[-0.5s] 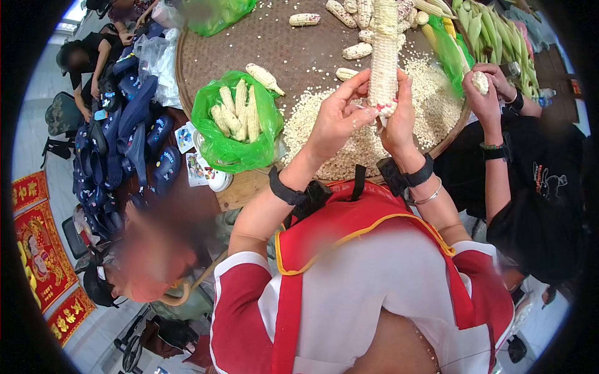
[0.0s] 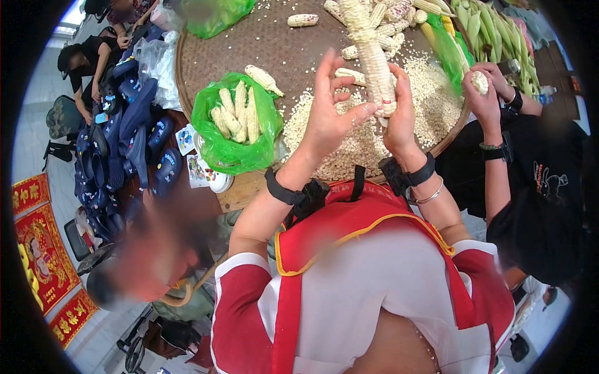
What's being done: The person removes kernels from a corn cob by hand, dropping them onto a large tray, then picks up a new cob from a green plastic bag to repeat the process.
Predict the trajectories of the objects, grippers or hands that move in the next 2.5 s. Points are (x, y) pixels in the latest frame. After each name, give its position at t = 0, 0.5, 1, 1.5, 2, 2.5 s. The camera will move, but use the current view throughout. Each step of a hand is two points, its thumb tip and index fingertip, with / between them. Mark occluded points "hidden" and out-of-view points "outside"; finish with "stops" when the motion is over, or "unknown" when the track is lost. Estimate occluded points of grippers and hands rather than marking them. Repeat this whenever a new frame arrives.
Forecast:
left hand: (369, 108)/(334, 55) (375, 101)/(357, 61) (378, 100)/(359, 57) (354, 81)/(347, 56) (379, 98)/(359, 63) (367, 84)/(354, 59)
right hand: (403, 78)/(386, 66) (389, 78)/(370, 68) (389, 79)/(367, 70) (388, 78)/(362, 72) (392, 82)/(378, 71) (394, 81)/(374, 72)

